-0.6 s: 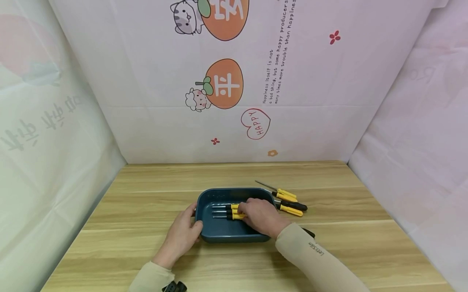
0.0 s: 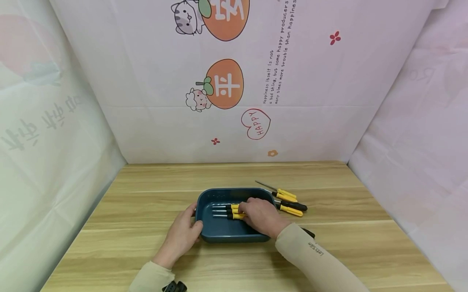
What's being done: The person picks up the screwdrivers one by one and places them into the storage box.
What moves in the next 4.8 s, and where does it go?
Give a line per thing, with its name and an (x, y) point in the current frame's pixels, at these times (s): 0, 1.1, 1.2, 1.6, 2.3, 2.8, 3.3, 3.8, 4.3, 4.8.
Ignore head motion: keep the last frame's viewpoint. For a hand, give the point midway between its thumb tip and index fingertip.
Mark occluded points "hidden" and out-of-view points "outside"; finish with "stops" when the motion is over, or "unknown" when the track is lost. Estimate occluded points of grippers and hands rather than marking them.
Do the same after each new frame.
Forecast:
right hand: (246, 216) (246, 216) (246, 217) (245, 216) (245, 209) (247, 205) (252, 197) (259, 189) (268, 182) (277, 178)

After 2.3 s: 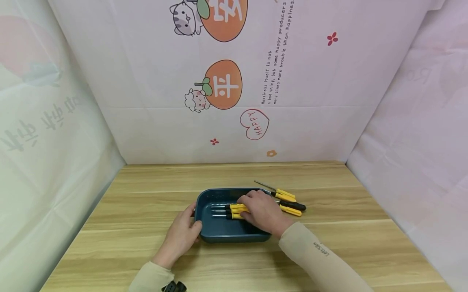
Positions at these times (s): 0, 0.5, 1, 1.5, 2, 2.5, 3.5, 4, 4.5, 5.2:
right hand: (244, 209) (246, 204) (250, 197) (257, 189) (267, 182) (276, 178) (282, 178) (284, 179) (283, 181) (283, 187)

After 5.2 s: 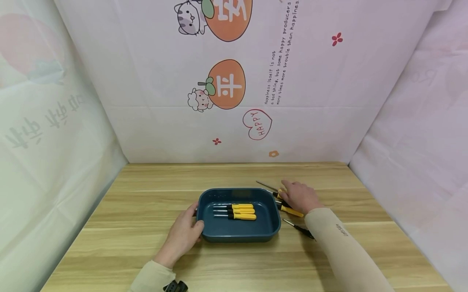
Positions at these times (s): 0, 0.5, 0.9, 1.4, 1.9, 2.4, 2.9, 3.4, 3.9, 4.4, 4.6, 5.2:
long all-yellow-handled screwdriver: (279, 191) (279, 190) (279, 191) (279, 191) (279, 191) (279, 191) (279, 192) (280, 192) (280, 191) (278, 184) (275, 181) (262, 180)
right hand: (286, 188) (286, 191) (287, 194) (287, 194) (288, 196) (288, 195) (287, 195) (286, 196) (286, 195) (284, 188) (280, 185) (269, 183)

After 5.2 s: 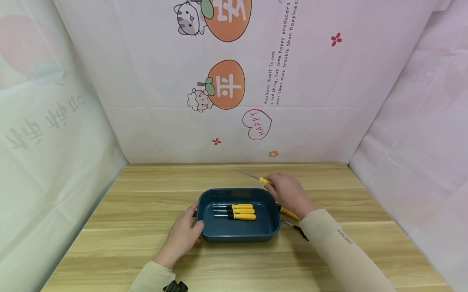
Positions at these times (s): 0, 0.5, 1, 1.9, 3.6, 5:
long all-yellow-handled screwdriver: (262, 180) (251, 188) (244, 197) (239, 210) (232, 219) (232, 219)
right hand: (269, 183) (260, 190) (254, 201) (248, 212) (244, 219) (244, 219)

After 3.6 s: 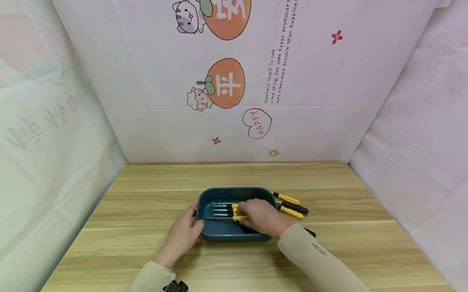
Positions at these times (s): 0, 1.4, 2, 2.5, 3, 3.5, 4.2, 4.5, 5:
right hand: (244, 219) (244, 219) (244, 218) (244, 218) (245, 218) (244, 218) (242, 211) (244, 206) (249, 195)

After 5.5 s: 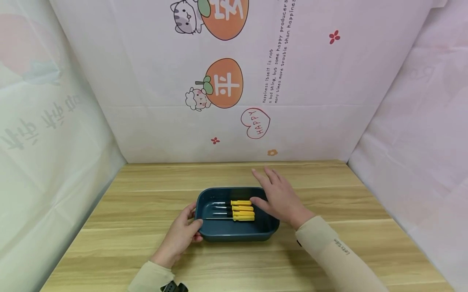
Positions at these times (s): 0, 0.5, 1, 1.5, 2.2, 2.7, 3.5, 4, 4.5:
right hand: (256, 185) (265, 179) (276, 176) (282, 176) (284, 179) (285, 182) (285, 185) (285, 189) (285, 192)

